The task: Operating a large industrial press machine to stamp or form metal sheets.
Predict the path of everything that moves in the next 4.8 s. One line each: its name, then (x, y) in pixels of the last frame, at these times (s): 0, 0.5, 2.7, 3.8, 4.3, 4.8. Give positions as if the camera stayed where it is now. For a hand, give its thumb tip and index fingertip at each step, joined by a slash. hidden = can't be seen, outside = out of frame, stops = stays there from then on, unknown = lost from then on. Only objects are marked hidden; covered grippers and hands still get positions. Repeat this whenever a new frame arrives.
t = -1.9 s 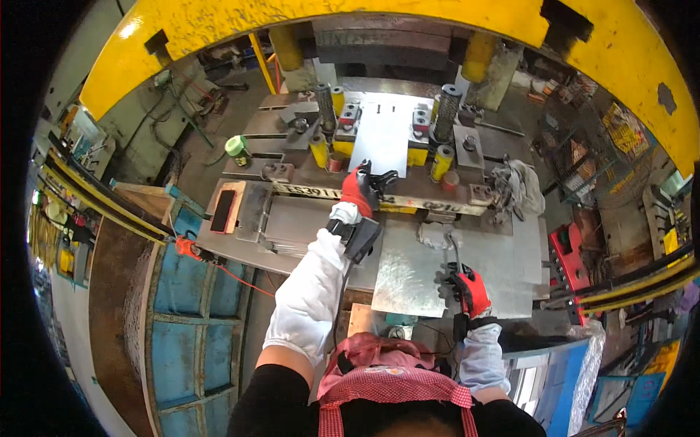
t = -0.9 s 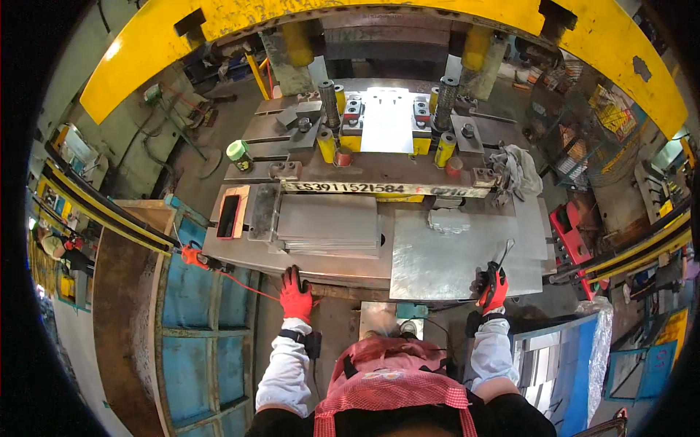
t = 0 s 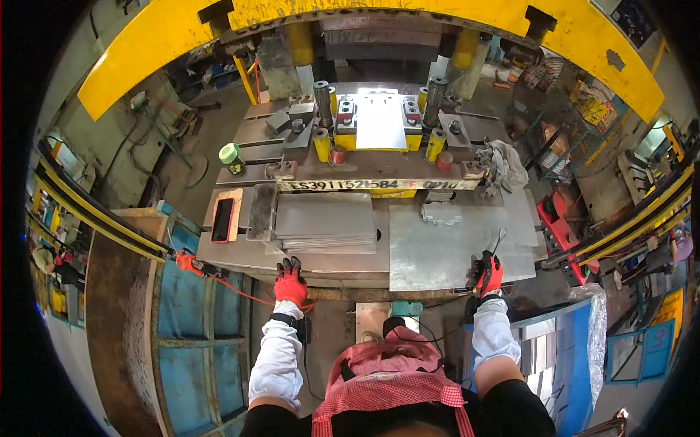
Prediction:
metal pickup wand: (497, 247) (496, 245) (410, 112) (409, 226) (419, 156) (403, 125)
rectangular metal sheet: (380, 120) (380, 120) (380, 120) (366, 222) (403, 165) (386, 128)
left hand: (302, 281)/(296, 263) (301, 281)/(295, 263) (373, 192)/(373, 188) (329, 192)/(323, 183) (339, 183)/(366, 185) (368, 161)/(384, 156)
right hand: (489, 253)/(485, 260) (488, 254)/(484, 259) (429, 142)/(419, 133) (440, 257)/(427, 219) (439, 184)/(430, 164) (409, 137)/(405, 139)

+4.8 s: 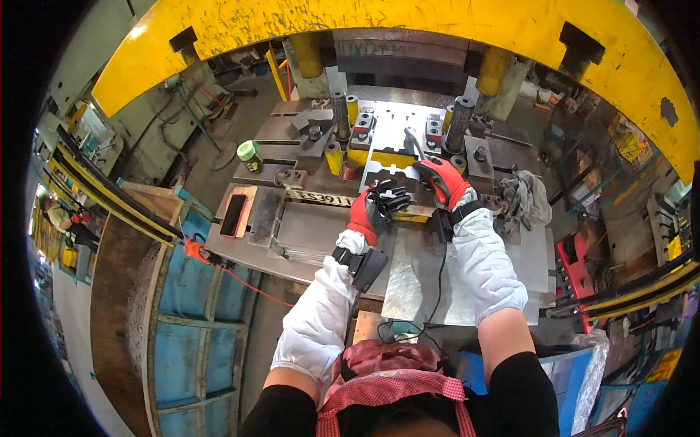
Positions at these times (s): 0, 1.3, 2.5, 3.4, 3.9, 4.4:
metal pickup wand: (417, 147) (515, 290) (515, 291) (514, 292) (469, 220) (400, 161)
rectangular metal sheet: (392, 153) (388, 152) (389, 153) (391, 157) (386, 155) (370, 179)
left hand: (374, 183)/(393, 179) (377, 182)/(390, 182) (374, 183)/(390, 184) (372, 181)/(388, 181) (370, 185)/(387, 185) (351, 237)/(355, 228)
right hand: (421, 162)/(417, 163) (503, 293)/(497, 298) (500, 295)/(498, 297) (503, 294)/(499, 297) (462, 252)/(472, 230) (421, 182)/(412, 176)

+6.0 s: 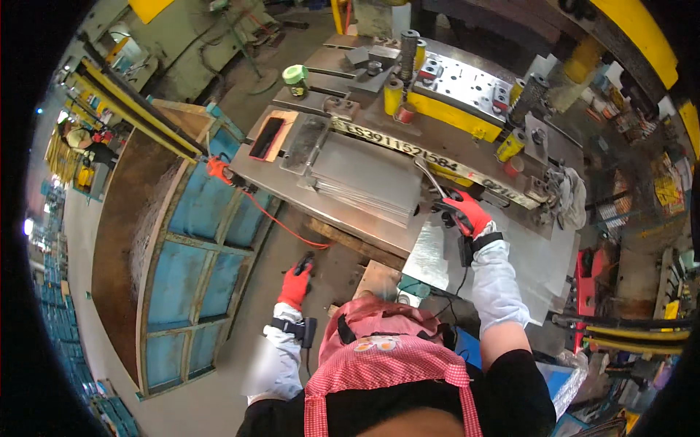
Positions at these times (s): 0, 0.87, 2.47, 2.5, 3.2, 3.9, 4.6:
metal pickup wand: (431, 178) (452, 253) (533, 277) stops
rectangular metal sheet: (366, 169) (397, 169) (453, 107) stops
left hand: (308, 266)/(306, 262) (382, 205)/(387, 179) (428, 127)/(441, 133) (428, 126)/(441, 132) (428, 123)/(441, 128) (430, 137)/(431, 134) (428, 123)/(440, 127)
right hand: (446, 204)/(441, 200) (457, 294)/(451, 268) (525, 278)/(508, 276) (525, 278)/(508, 276) (522, 276)/(516, 276) stops

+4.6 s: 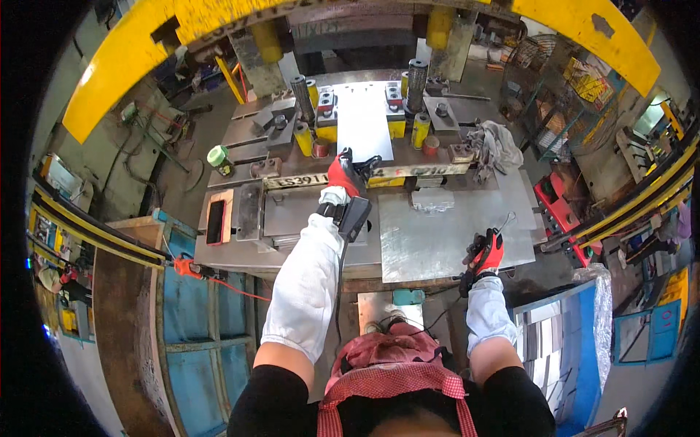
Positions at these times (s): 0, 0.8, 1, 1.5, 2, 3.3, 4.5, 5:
metal pickup wand: (504, 225) (397, 111) (392, 100) (461, 208) (468, 213) (482, 220) stops
left hand: (346, 145)/(358, 143) (345, 151)/(355, 147) (354, 144)/(364, 144) (343, 151)/(353, 147) (342, 155)/(353, 151) (301, 276)/(290, 256) stops
right hand: (492, 232)/(488, 235) (406, 137)/(402, 136) (397, 107)/(399, 116) (469, 229)/(460, 221) (467, 232)/(460, 225) (476, 227)/(473, 233) stops

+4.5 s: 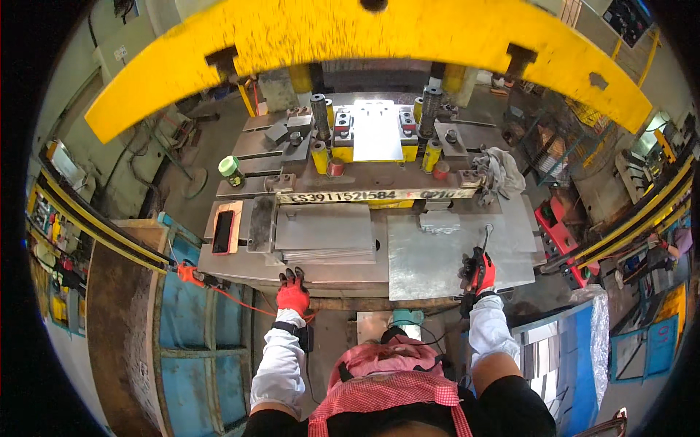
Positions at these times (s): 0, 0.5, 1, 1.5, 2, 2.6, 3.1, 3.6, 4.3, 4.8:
metal pickup wand: (486, 241) (485, 242) (487, 243) (488, 227) (397, 122) (463, 232) (460, 218) (425, 227) (397, 139) (483, 213)
rectangular metal sheet: (376, 130) (376, 130) (376, 130) (376, 130) (376, 130) (375, 133) (352, 180) (399, 239) (371, 146) (378, 144)
left hand: (305, 291)/(298, 270) (305, 290)/(299, 270) (304, 291)/(298, 273) (307, 290)/(298, 273) (340, 263)/(323, 244) (373, 153)/(383, 150) (302, 184)/(298, 173) (358, 190)/(366, 184) (360, 174)/(377, 171) (361, 172)/(381, 170)
right hand: (480, 250)/(475, 256) (480, 250)/(475, 251) (480, 251)/(474, 253) (479, 246)/(482, 239) (403, 136)/(405, 139) (469, 255)/(463, 243) (472, 254)/(467, 228) (449, 266)/(435, 234) (411, 157)/(402, 153) (472, 234)/(479, 220)

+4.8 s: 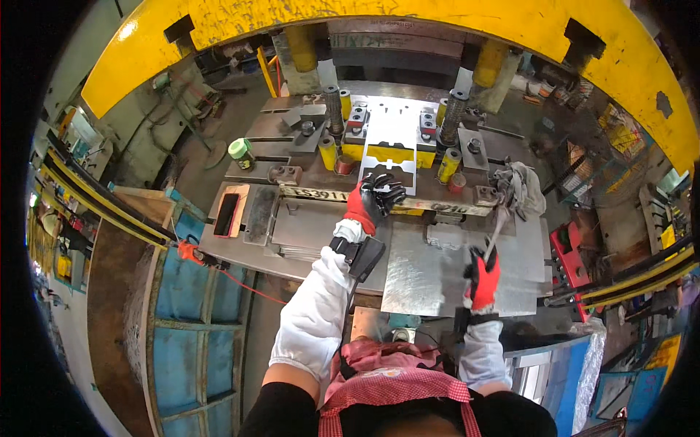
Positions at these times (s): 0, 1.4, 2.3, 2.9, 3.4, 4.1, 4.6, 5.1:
metal pickup wand: (494, 235) (516, 276) (514, 275) (515, 274) (414, 126) (468, 271) (459, 254) (381, 219)
rectangular metal sheet: (392, 144) (391, 143) (387, 140) (390, 142) (396, 143) (187, 308) hidden hidden
left hand: (368, 174)/(390, 174) (368, 170)/(389, 174) (368, 169)/(387, 173) (356, 171)/(374, 173) (377, 176)/(393, 175) (177, 360)/(187, 354) (187, 300)/(196, 294) (304, 309)/(312, 304)
right hand: (478, 256)/(489, 241) (503, 282)/(500, 284) (501, 282)/(500, 281) (491, 278)/(494, 276) (417, 137)/(409, 140) (472, 295)/(466, 286) (465, 275)/(459, 268) (400, 239)/(396, 235)

